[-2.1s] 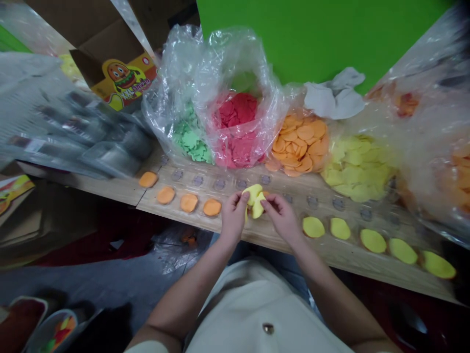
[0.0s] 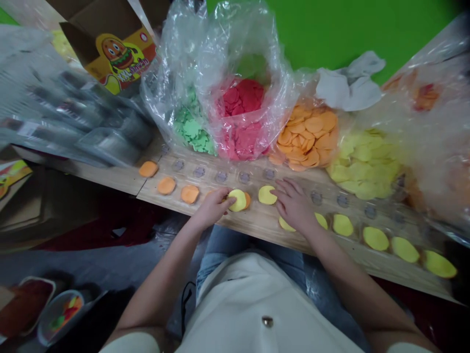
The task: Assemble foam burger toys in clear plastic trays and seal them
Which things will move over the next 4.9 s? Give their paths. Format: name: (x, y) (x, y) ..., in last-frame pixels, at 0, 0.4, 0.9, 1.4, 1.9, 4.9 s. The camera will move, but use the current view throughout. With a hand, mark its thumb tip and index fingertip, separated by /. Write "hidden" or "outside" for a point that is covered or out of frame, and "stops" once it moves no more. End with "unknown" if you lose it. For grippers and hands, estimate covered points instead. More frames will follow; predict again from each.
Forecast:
yellow foam disc: hidden hidden (204, 222) (201, 216) (209, 210) (210, 201)
left hand: (237, 200)/(240, 196) (239, 198)/(246, 190) (213, 199)/(214, 194) (204, 199)/(203, 192) (207, 200)/(204, 188) unknown
right hand: (276, 203)/(268, 194) (264, 201)/(262, 190) (242, 194)/(241, 184) (240, 197)/(240, 191) (241, 201)/(239, 201) unknown

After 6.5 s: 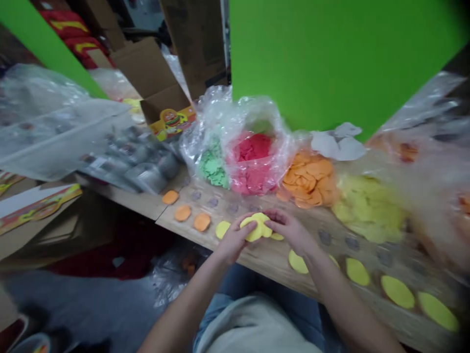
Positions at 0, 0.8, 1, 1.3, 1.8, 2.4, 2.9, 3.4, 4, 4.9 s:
yellow foam disc: (262, 225) (202, 221) stops
yellow foam disc: (251, 228) (186, 245) (179, 230) (177, 221) (178, 213) stops
yellow foam disc: hidden hidden hidden (177, 229) (172, 233) (164, 198) (168, 197) stops
left hand: (258, 221)/(258, 212) (190, 241)/(194, 224) (175, 223)/(182, 215) (167, 218)/(174, 212) (169, 226)/(174, 214) (152, 198)/(154, 196) (169, 207)/(168, 197) (207, 175)/(210, 170) (215, 141)/(214, 139) (214, 147)/(209, 143)
right hand: (264, 223)/(262, 216) (201, 219)/(196, 216) (197, 214)/(196, 209) (179, 221)/(180, 218) (179, 211)/(177, 209) (165, 194)/(166, 190) (176, 202)/(175, 200) (248, 188)/(251, 188) (252, 177)/(253, 167) (232, 167)/(232, 156)

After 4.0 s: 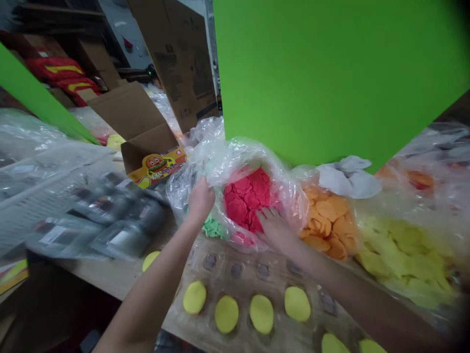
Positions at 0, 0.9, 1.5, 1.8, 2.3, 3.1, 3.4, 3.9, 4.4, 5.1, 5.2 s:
red foam slice: hidden hidden hidden hidden hidden (299, 255) (374, 309) (435, 347) outside outside outside
left hand: (210, 188)/(208, 184) (209, 196)/(203, 190) (209, 198)/(202, 191) (209, 198)/(202, 191) (203, 205)/(193, 193) (288, 254)/(292, 242) (369, 303)/(379, 297) (419, 329)/(436, 335) outside outside outside
right hand: (258, 229)/(257, 214) (232, 216)/(231, 201) (236, 213)/(233, 207) (236, 216)/(232, 212) (248, 215)/(249, 208) (321, 250)/(305, 244) (385, 325)/(366, 304) outside outside outside outside

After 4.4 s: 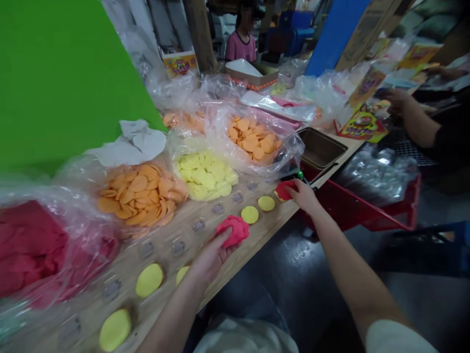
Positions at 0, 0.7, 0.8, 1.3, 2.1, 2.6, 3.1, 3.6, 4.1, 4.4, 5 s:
red foam slice: hidden hidden hidden hidden (255, 217) (273, 208) (266, 203) stops
red foam slice: (234, 230) (252, 223) (253, 224) (248, 223) (251, 219) (237, 219) (251, 244) (259, 229) (252, 211) (249, 214) (249, 213)
left hand: (231, 230)/(234, 222) (251, 222)/(253, 217) (251, 223)/(253, 217) (246, 222)/(247, 216) (252, 217)/(256, 214) (225, 218)/(229, 217) (262, 226)/(256, 213) (268, 212)/(263, 204) (235, 213)/(235, 209) (238, 225)/(242, 215) (255, 240)/(251, 214)
right hand: (288, 188)/(287, 186) (296, 203)/(292, 190) (294, 204)/(289, 191) (291, 199)/(284, 189) (260, 216)/(256, 217) (283, 201)/(277, 201) (278, 210)/(266, 205) (281, 212)/(272, 201) (254, 204)/(252, 204) (249, 210)/(248, 210) (261, 228)/(254, 211)

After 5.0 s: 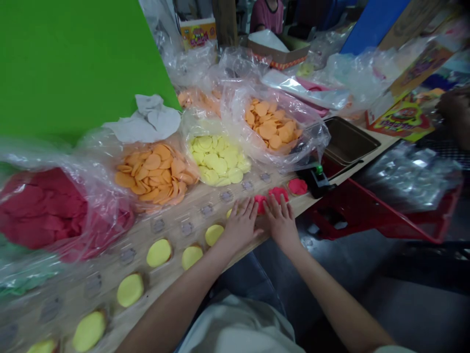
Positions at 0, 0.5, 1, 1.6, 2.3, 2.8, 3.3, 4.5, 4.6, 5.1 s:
stack of red foam slices: hidden hidden hidden hidden hidden hidden outside (180, 270) stops
left hand: (263, 230)/(262, 204) (261, 225)/(261, 199) (258, 233)/(254, 211) unknown
right hand: (270, 218)/(264, 202) (273, 215)/(264, 199) (277, 218)/(268, 204) (3, 228)/(9, 202) (8, 218)/(12, 202) (14, 219)/(12, 197) outside (195, 280)/(178, 279) (196, 290)/(176, 293) (200, 298)/(181, 300)

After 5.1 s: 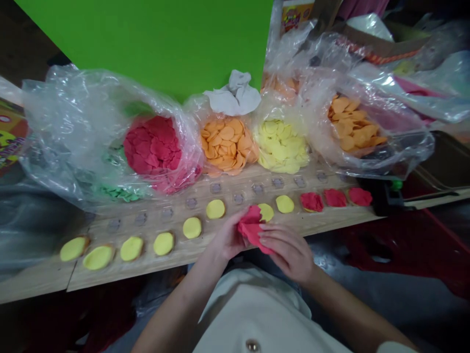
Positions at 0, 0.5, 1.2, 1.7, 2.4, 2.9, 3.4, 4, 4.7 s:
red foam slice: (257, 236) (298, 201) (288, 203) stops
red foam slice: hidden hidden hidden (263, 204) (277, 226) (263, 213) stops
stack of red foam slices: (249, 223) (247, 218) (281, 215) (264, 207) (238, 212) (245, 225) (260, 239) (255, 227) (227, 233)
left hand: (247, 210)/(259, 215) (248, 209)/(257, 209) (284, 220)/(291, 199) (259, 188)/(278, 200) (231, 199)/(244, 204) (250, 229)/(256, 212) (256, 233)/(268, 215) (264, 233)/(264, 216) (221, 217)/(233, 216)
right hand: (269, 249)/(260, 241) (305, 193)/(304, 185) (305, 208)/(302, 197) (296, 209)/(296, 194) (284, 218)/(281, 210) (268, 209)/(263, 204) (280, 214)/(272, 202) (282, 218)/(274, 203) (235, 235)/(227, 216)

